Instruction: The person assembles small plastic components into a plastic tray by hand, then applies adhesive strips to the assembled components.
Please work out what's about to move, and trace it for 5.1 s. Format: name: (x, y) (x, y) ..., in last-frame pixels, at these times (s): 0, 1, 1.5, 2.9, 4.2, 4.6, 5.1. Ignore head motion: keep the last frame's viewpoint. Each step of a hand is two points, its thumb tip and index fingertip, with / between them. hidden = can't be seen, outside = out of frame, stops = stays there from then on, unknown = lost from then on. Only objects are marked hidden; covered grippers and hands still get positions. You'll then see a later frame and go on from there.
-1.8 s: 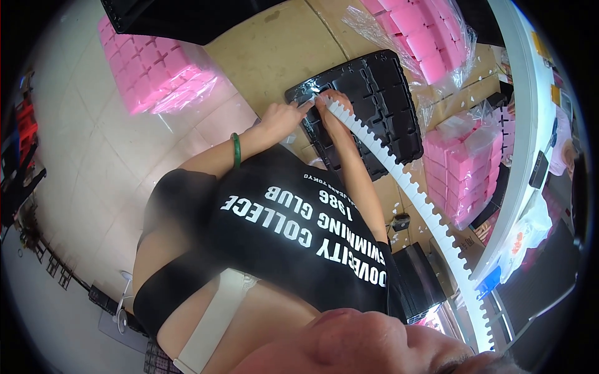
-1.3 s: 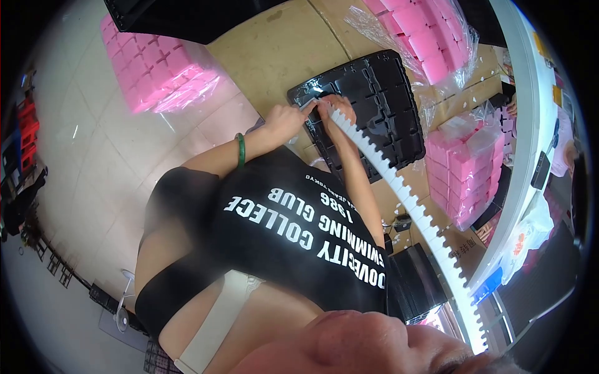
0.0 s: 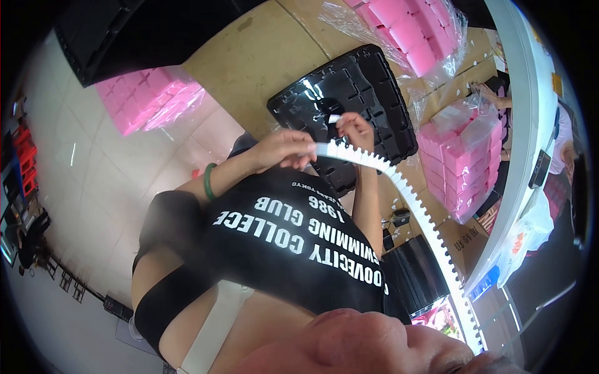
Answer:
long white notched adhesive strip: (407, 191) (421, 162) (425, 173) (452, 224) (467, 265) (472, 250) (470, 246)
small white adhesive tab: (334, 119) (364, 69) (369, 68) hidden hidden hidden hidden
left hand: (312, 147)/(312, 160) (332, 169)/(325, 180) (331, 167)/(324, 178) (338, 168)/(339, 172) (358, 203)/(350, 209) (358, 197)/(350, 204) (357, 198)/(351, 205)
right hand: (340, 124)/(339, 121) (362, 74)/(366, 73) (370, 73)/(371, 72) (366, 243)/(368, 243) (398, 141)/(400, 141) stops

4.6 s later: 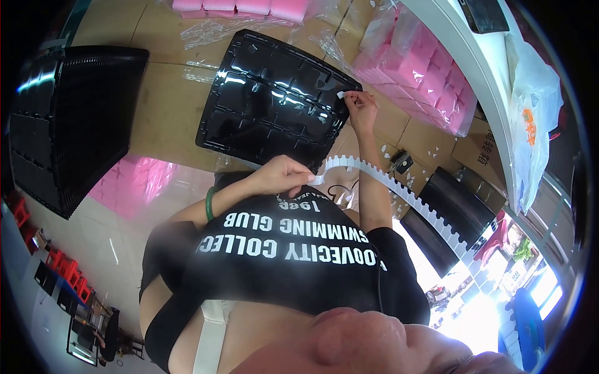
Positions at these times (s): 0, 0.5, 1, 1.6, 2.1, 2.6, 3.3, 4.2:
long white notched adhesive strip: (412, 199) (402, 195) (414, 216) (465, 273) (444, 247) (479, 246) stops
left hand: (311, 178)/(311, 188) (311, 180)/(313, 188) (311, 181)/(312, 189) (353, 201)/(355, 199) (390, 241)/(399, 223) (312, 165)/(316, 158) (214, 124)/(214, 117) (244, 44)/(247, 38)
right hand: (346, 97)/(348, 95) (347, 96)/(349, 96) (348, 107)/(350, 105) (383, 236)/(387, 232) outside (383, 367)/(394, 361) (394, 361)/(393, 372) (293, 21)/(296, 20)

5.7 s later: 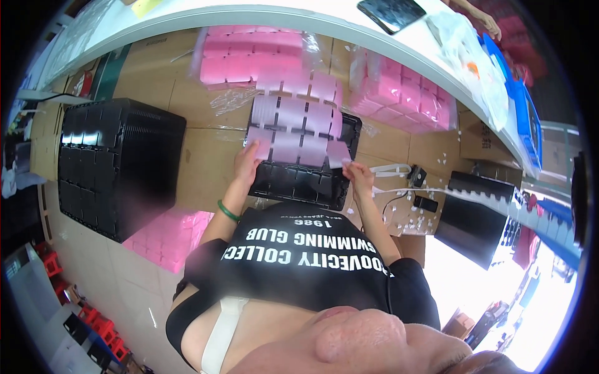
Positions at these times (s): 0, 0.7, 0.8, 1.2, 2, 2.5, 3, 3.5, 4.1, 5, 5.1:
pink foam grid sheet: (298, 117) (300, 147) stops
left hand: (255, 142)/(258, 140) (254, 166)/(257, 164) (254, 168)/(257, 165) (252, 169)/(255, 165) (248, 167)/(251, 166) (255, 178)/(249, 168) (306, 196)/(311, 188) (264, 172)/(252, 157) (252, 177)/(237, 155) (272, 116)/(248, 101) (268, 110)/(244, 98)
right hand: (351, 164)/(351, 163) (340, 191)/(341, 190) (340, 193)/(340, 193) (340, 192)/(340, 192) (339, 189)/(341, 189) (343, 196)/(346, 191) (330, 198)/(325, 191) (335, 185)/(354, 168) (331, 191)/(357, 169) (339, 140)/(362, 125) (341, 130)/(366, 119)

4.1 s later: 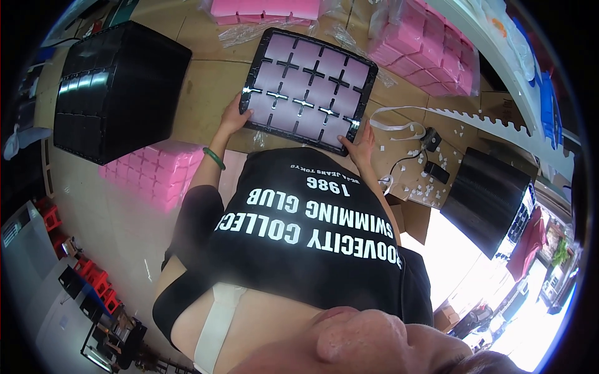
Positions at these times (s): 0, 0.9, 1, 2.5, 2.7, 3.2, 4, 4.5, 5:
left hand: (255, 113)/(243, 90) (284, 53)/(261, 37) (281, 48)/(257, 35) (257, 114)/(247, 93) (262, 95)/(238, 93) (266, 91)/(242, 86) (255, 109)/(238, 95) (262, 107)/(244, 93) (261, 93)/(244, 86)
right hand: (338, 139)/(369, 121) (354, 86)/(380, 75) (357, 77)/(385, 73) (335, 129)/(372, 114) (335, 129)/(372, 115) (338, 124)/(372, 110) (336, 135)/(370, 119) (334, 135)/(367, 114) (349, 138)/(379, 125)

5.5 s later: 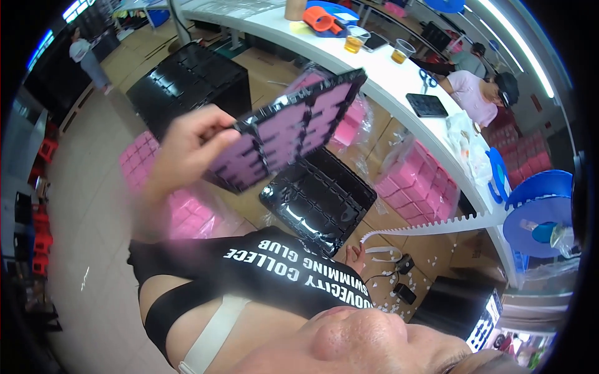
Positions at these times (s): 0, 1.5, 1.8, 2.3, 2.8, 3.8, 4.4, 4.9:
long white notched adhesive strip: (440, 227) (440, 227) (439, 208) (424, 232) (407, 197) (406, 214) (404, 219) (403, 213)
left hand: (233, 137)/(231, 134) (246, 140)/(241, 126) (341, 230)/(349, 212) (341, 242)/(349, 235) (329, 241)/(327, 246) (316, 256)/(312, 262) stops
right hand: (348, 248)/(361, 245) (371, 233)/(393, 225) (369, 216)/(368, 214) (384, 228)/(382, 224) (338, 247)/(334, 243) (330, 237)/(332, 236) stops

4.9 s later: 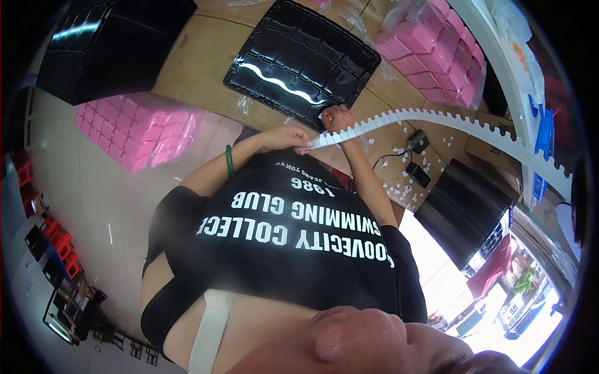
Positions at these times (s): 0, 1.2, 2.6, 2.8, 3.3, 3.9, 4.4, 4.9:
long white notched adhesive strip: (431, 116) (431, 118) (414, 135) (413, 134) (430, 139) (439, 130) (426, 124) (394, 102)
small white adhesive tab: hidden hidden (359, 67) (361, 68) (370, 83) hidden hidden hidden
small white adhesive tab: hidden hidden hidden hidden hidden hidden (316, 70) (287, 21)
left hand: (312, 144)/(309, 151) (304, 125)/(304, 132) (310, 112)/(311, 120) (311, 112)/(312, 120) (308, 108)/(310, 116) (309, 108)/(310, 116) (295, 95)/(294, 103) (297, 108)/(296, 115)
right hand: (327, 114)/(328, 114) (318, 128)/(311, 121) (363, 67)/(364, 67) (365, 67)/(366, 66) (375, 86)/(377, 85) (328, 112)/(320, 104) (321, 72)/(320, 70) (293, 22)/(295, 20)

